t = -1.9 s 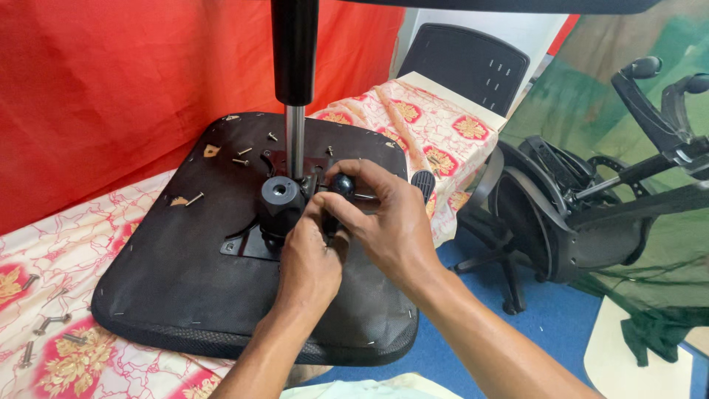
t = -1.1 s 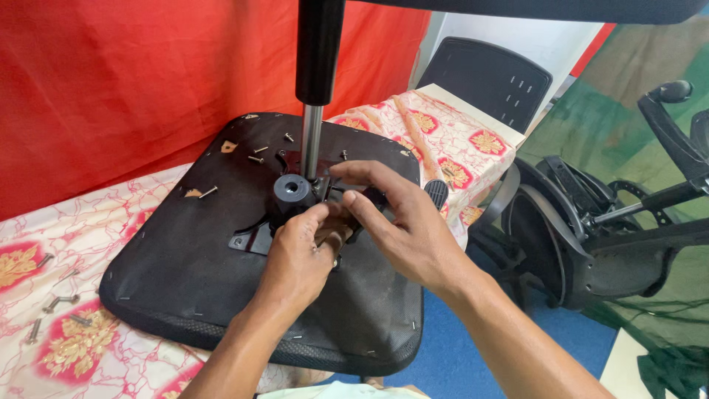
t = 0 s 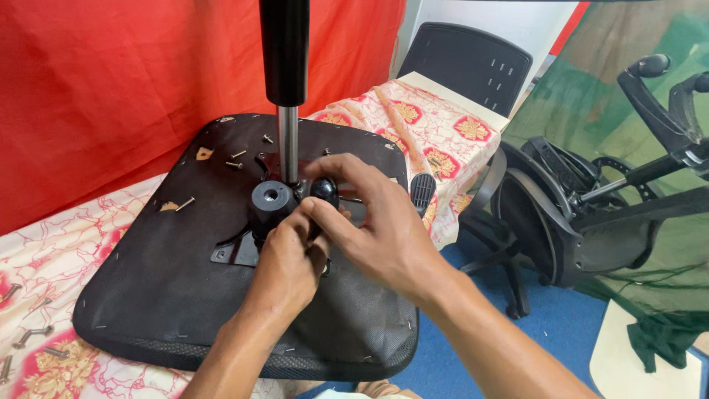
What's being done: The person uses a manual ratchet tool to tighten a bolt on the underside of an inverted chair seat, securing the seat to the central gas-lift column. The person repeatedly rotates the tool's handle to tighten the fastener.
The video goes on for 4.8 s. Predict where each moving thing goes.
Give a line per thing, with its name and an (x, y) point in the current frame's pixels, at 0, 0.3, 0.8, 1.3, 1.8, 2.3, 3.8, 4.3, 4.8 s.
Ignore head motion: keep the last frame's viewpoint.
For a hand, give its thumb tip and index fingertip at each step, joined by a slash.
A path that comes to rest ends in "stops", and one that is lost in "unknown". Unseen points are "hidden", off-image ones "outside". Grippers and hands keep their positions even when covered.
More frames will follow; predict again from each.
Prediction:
black-handled screwdriver: (321, 207) (322, 212) (320, 209) (328, 211) (330, 213) (338, 211) (340, 212) (339, 219) (332, 218)
left hand: (331, 230)/(335, 215) (334, 226)/(328, 206) (337, 227)/(329, 218) (338, 233)/(332, 221) (343, 233)/(342, 215) (343, 234)/(346, 211) (353, 233)/(345, 206) (351, 237)/(354, 221) (345, 237)/(349, 229)
right hand: (310, 203)/(312, 170) (323, 200)/(320, 176) (319, 206)/(309, 179) (325, 213)/(304, 185) (335, 217)/(311, 190) (337, 208)/(325, 175) (334, 199)/(334, 179) (350, 224)/(314, 193) (343, 229)/(321, 191)

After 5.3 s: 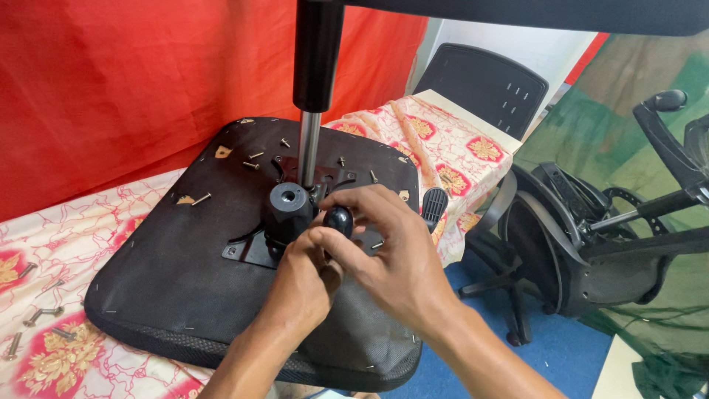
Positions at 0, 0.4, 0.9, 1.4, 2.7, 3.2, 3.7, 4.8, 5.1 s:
black-handled screwdriver: (336, 229) (343, 216) (345, 215) (338, 213) (352, 206) (352, 215) (345, 215) (340, 210) (324, 212)
left hand: (327, 227)/(354, 221) (345, 243)/(341, 220) (354, 240)/(345, 217) (335, 236)/(330, 199) (351, 237)/(356, 231) (348, 246)/(355, 240) (346, 197)/(325, 187) (349, 198)/(358, 168) (334, 205)/(320, 183)
right hand: (322, 235)/(329, 207) (332, 217)/(329, 192) (344, 213)/(342, 189) (348, 217)/(335, 174) (358, 208)/(347, 179) (355, 222)/(335, 182) (336, 201)/(343, 182) (334, 228)/(325, 197) (315, 238)/(328, 208)

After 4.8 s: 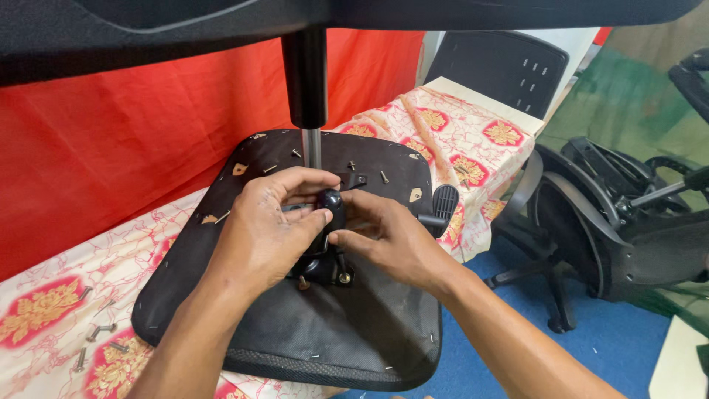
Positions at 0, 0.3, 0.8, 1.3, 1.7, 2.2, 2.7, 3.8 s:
left hand: (336, 209)/(344, 177) (326, 215)/(312, 194) (345, 214)/(339, 180) (348, 218)/(339, 183) (347, 221)/(333, 198) (339, 223)/(328, 204) (356, 212)/(340, 187) (352, 200)/(352, 173)
right hand: (329, 238)/(320, 207) (315, 248)/(328, 216) (327, 247)/(324, 221) (341, 249)/(324, 219) (348, 250)/(326, 213) (352, 243)/(331, 207) (346, 240)/(333, 218) (335, 235)/(331, 200)

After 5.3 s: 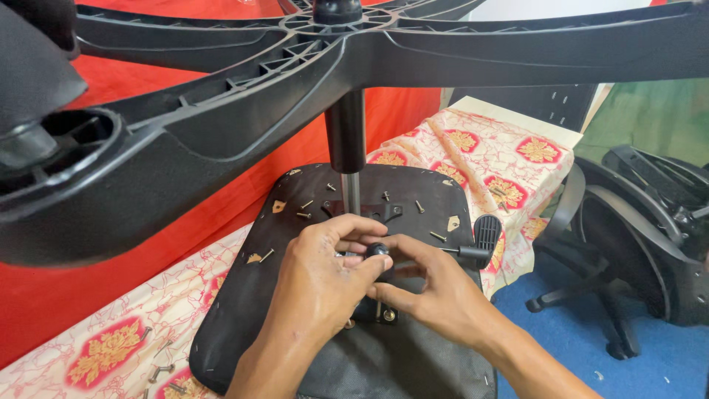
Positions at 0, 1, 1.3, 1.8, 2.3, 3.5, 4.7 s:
black-handled screwdriver: (378, 268) (387, 270) (391, 276) (387, 283) (377, 288) (395, 277) (388, 277)
left hand: (381, 268)/(377, 234) (385, 267)/(392, 236) (417, 271)/(386, 234) (390, 271)/(374, 236) (405, 280)/(370, 264) (388, 279)/(394, 250) (392, 268)/(374, 237)
right hand: (373, 293)/(368, 253) (393, 292)/(380, 254) (393, 294)/(387, 262) (394, 320)/(370, 269) (383, 306)/(376, 280) (402, 295)/(376, 270) (395, 299)/(372, 273)

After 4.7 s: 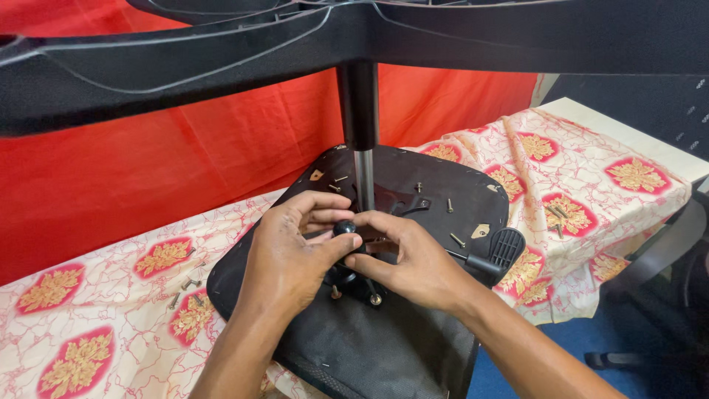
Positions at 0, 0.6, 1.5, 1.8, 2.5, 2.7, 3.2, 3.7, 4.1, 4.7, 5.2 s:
black-handled screwdriver: (350, 244) (353, 242) (353, 246) (363, 245) (364, 244) (359, 241) (363, 245) (358, 242) (367, 246) (356, 244) (361, 246)
left hand: (355, 236)/(350, 204) (360, 241)/(352, 209) (368, 242)/(358, 206) (367, 245)/(358, 226) (368, 246)/(357, 223) (353, 235)/(356, 209) (380, 248)/(355, 214) (355, 245)/(357, 204) (384, 254)/(358, 219) (371, 246)/(353, 200) (362, 243)/(350, 210)
right hand: (348, 264)/(338, 236) (350, 261)/(348, 234) (357, 252)/(351, 234) (354, 266)/(362, 241) (355, 264)/(363, 240) (356, 261)/(348, 222) (352, 264)/(354, 228) (359, 261)/(356, 221) (355, 269)/(361, 228) (358, 258)/(358, 211) (349, 270)/(356, 210)

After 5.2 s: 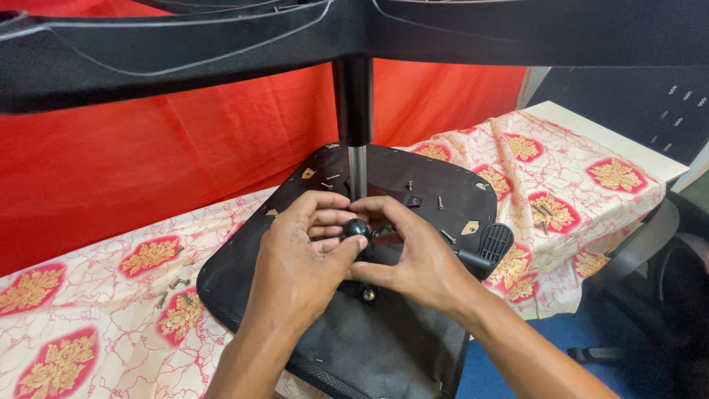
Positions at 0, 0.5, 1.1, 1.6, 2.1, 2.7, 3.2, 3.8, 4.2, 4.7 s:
black-handled screwdriver: (359, 244) (358, 242) (354, 239) (359, 241) (366, 240) (354, 244) (357, 237) (369, 232) stops
left hand: (360, 241)/(347, 208) (361, 239)/(353, 215) (352, 230)/(357, 211) (365, 242)/(357, 220) (385, 248)/(364, 213) (365, 244)/(359, 203) (353, 230)/(361, 204) (360, 230)/(370, 206) (390, 231)/(366, 200) (369, 225)/(369, 193)
right hand: (348, 268)/(353, 207) (353, 256)/(350, 213) (358, 256)/(348, 225) (355, 268)/(353, 233) (358, 260)/(371, 235) (356, 260)/(355, 223) (359, 252)/(350, 224) (359, 250)/(357, 215) (358, 252)/(365, 207) (360, 251)/(358, 197)

